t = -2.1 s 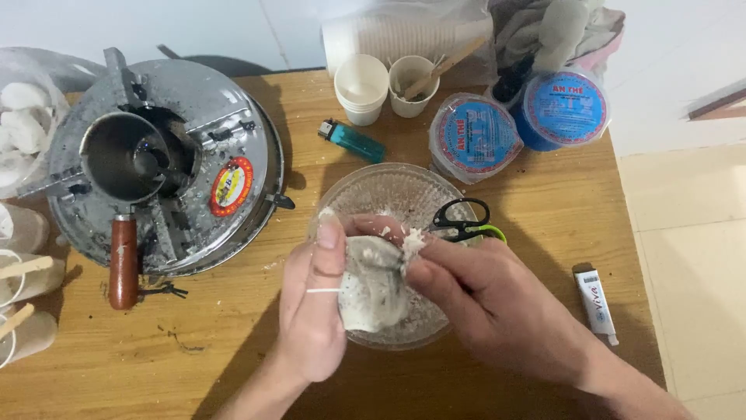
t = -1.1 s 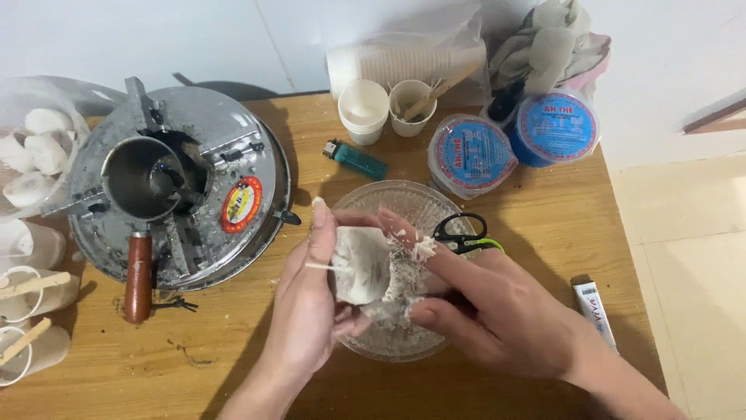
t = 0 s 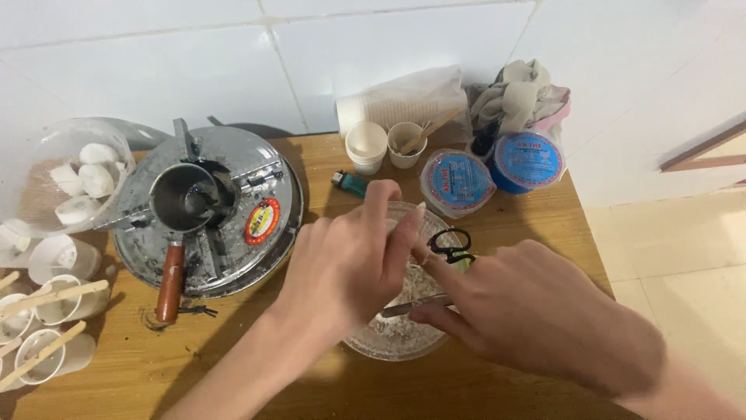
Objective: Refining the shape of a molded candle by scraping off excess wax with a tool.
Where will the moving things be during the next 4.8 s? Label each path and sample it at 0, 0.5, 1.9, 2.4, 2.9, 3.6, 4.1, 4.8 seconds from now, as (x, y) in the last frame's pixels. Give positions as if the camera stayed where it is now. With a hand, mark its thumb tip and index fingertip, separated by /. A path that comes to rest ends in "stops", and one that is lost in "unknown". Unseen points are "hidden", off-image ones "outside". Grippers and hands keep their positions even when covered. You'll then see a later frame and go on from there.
gray-white molded candle: hidden (391, 244) (384, 254) (382, 274) (379, 279) (370, 271) (380, 285) (384, 308)
metal utility knife: (417, 306) (430, 298) (411, 282) (409, 289) (403, 285) (385, 282) (411, 291) (409, 295)
left hand: (415, 216)/(393, 197) (407, 235)/(402, 215) (350, 203)/(396, 247) (357, 222)/(383, 278) (336, 236)/(384, 272) (336, 267)/(362, 252) (369, 223)/(394, 293) (362, 253)/(389, 253)
right hand: (414, 316)/(409, 233) (411, 307)/(427, 254) (408, 292)/(399, 215) (399, 300)/(382, 234) (403, 293)/(381, 238) (401, 278)/(377, 236) (415, 300)/(386, 242) (417, 303)/(383, 260)

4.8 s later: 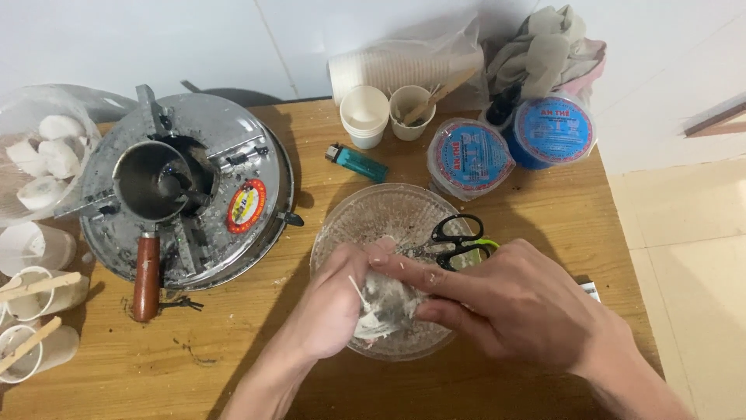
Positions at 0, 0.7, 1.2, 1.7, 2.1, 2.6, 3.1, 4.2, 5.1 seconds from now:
gray-white molded candle: (385, 306) (385, 296) (384, 293) (385, 292) (385, 286) (387, 290) (388, 291) (377, 284) (378, 294)
metal utility knife: (414, 301) (413, 301) (412, 305) (405, 284) (412, 295) (413, 297) (404, 284) (408, 297) (414, 310)
left hand: (359, 247)/(390, 242) (373, 238)/(376, 282) (369, 230)/(388, 256) (371, 227)/(374, 289) (365, 222)/(368, 288) (371, 228)/(379, 299) (363, 231)/(383, 265) (370, 230)/(383, 230) (378, 237)/(395, 268)
right hand: (423, 310)/(383, 260) (419, 311)/(392, 256) (418, 316)/(386, 246) (422, 294)/(389, 250) (413, 308)/(387, 243) (419, 310)/(387, 246) (419, 293)/(381, 240) (413, 307)/(379, 239) (423, 314)/(388, 244)

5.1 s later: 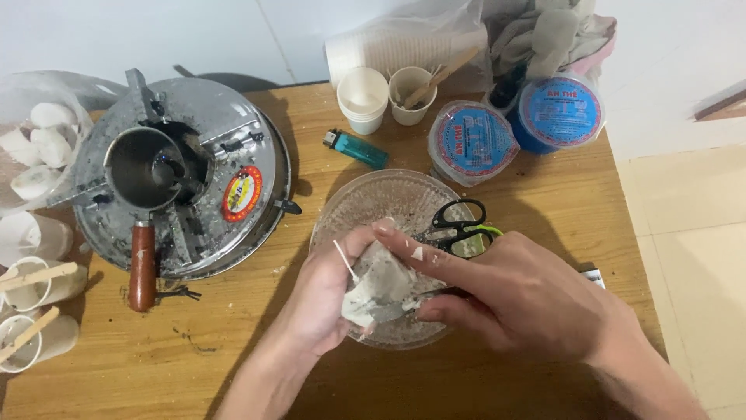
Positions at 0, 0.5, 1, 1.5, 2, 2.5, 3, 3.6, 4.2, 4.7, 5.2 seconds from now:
gray-white molded candle: (378, 285) (378, 286) (376, 284) (375, 282) (375, 283) (378, 283) (374, 273) (357, 270) (353, 277) (363, 275) (383, 278)
metal utility knife: (414, 301) (406, 291) (408, 299) (399, 283) (404, 304) (406, 302) (391, 277) (383, 261) (383, 265) (415, 266) (415, 282)
left hand: (377, 226)/(395, 258) (383, 222)/(390, 252) (384, 215)/(383, 259) (381, 217)/(389, 262) (377, 214)/(383, 263) (381, 216)/(398, 252) (365, 216)/(401, 241) (323, 229)/(363, 237) (295, 232)/(364, 249) (340, 216)/(364, 252) (377, 220)/(395, 253)
right hand: (424, 305)/(387, 234) (421, 297)/(390, 244) (415, 307)/(380, 230) (413, 289)/(375, 229) (411, 307)/(373, 225) (416, 307)/(381, 229) (401, 287)/(376, 229) (391, 274)/(366, 223) (392, 280)/(368, 221) (425, 280)/(375, 222) (423, 291)/(389, 236)

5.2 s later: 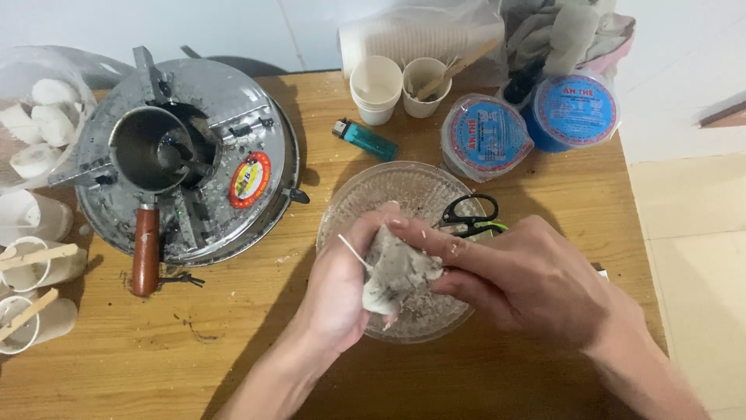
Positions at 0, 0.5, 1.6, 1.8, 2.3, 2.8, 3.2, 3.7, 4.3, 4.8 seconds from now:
gray-white molded candle: (395, 271) (380, 265) (387, 269) (383, 266) (385, 263) (386, 263) (390, 263) stops
metal utility knife: (429, 276) (416, 253) (418, 262) (415, 252) (425, 236) (415, 250) (424, 238) (433, 247) (416, 245) (419, 279)
left hand: (392, 212)/(408, 246) (340, 201)/(388, 247) (376, 207)/(392, 203) (353, 198)/(400, 247) (364, 192)/(422, 231) (382, 206)/(395, 244) (339, 220)/(402, 234) (382, 198)/(432, 235) (356, 205)/(417, 231) (379, 207)/(396, 240)
right hand: (437, 285)/(404, 228) (415, 261)/(377, 217) (424, 270)/(385, 223) (417, 260)/(374, 218) (445, 242)/(382, 223) (419, 261)/(383, 217) (428, 248)/(374, 232) (449, 254)/(471, 299) (423, 255)/(373, 216) (432, 281)/(389, 220)

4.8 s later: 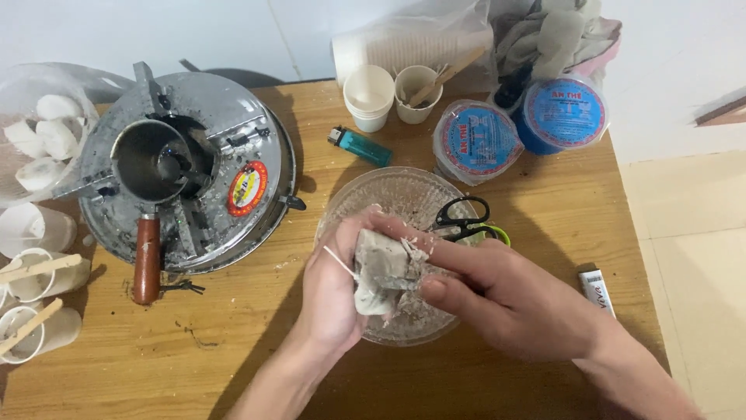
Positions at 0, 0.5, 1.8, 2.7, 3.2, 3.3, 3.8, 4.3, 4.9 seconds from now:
gray-white molded candle: (384, 273) (374, 265) (384, 265) (368, 261) (383, 268) (381, 266) (374, 264) (374, 267) (367, 257)
metal utility knife: (411, 282) (401, 256) (410, 263) (404, 242) (415, 260) (406, 254) (404, 243) (406, 259) (413, 246)
left hand: (372, 213)/(390, 245) (348, 207)/(354, 249) (359, 202)/(407, 230) (321, 201)/(394, 225) (370, 235)/(395, 226) (350, 214)/(397, 228) (322, 214)/(392, 228) (339, 203)/(395, 233) (317, 207)/(378, 243)
right hand: (424, 283)/(382, 225) (406, 264)/(365, 219) (421, 270)/(390, 250) (418, 251)/(408, 290) (417, 271)/(431, 291) (416, 263)/(420, 286) (416, 254)/(401, 292) (418, 271)/(427, 296) (421, 248)/(400, 182)

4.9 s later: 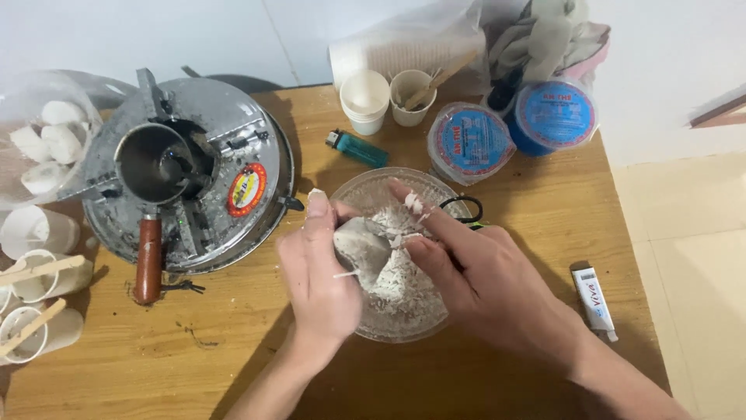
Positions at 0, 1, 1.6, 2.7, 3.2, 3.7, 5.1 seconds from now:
gray-white molded candle: (361, 252) hidden hidden hidden (349, 209) (370, 242) (360, 244)
metal utility knife: (407, 241) (423, 243) (449, 238) (416, 264) (420, 249) (413, 248) (415, 243)
left hand: (313, 203)/(373, 239) (365, 214)/(372, 260) (434, 226)/(390, 252) (374, 153)/(363, 204) (304, 146)/(341, 157) (360, 185)/(368, 190) (363, 185)/(369, 249)
right hand: (414, 243)/(393, 180) (469, 234)/(422, 180) (488, 237)/(435, 173) (457, 261)/(415, 205) (446, 264)/(434, 240) (436, 252)/(437, 235) (428, 251)/(459, 250)

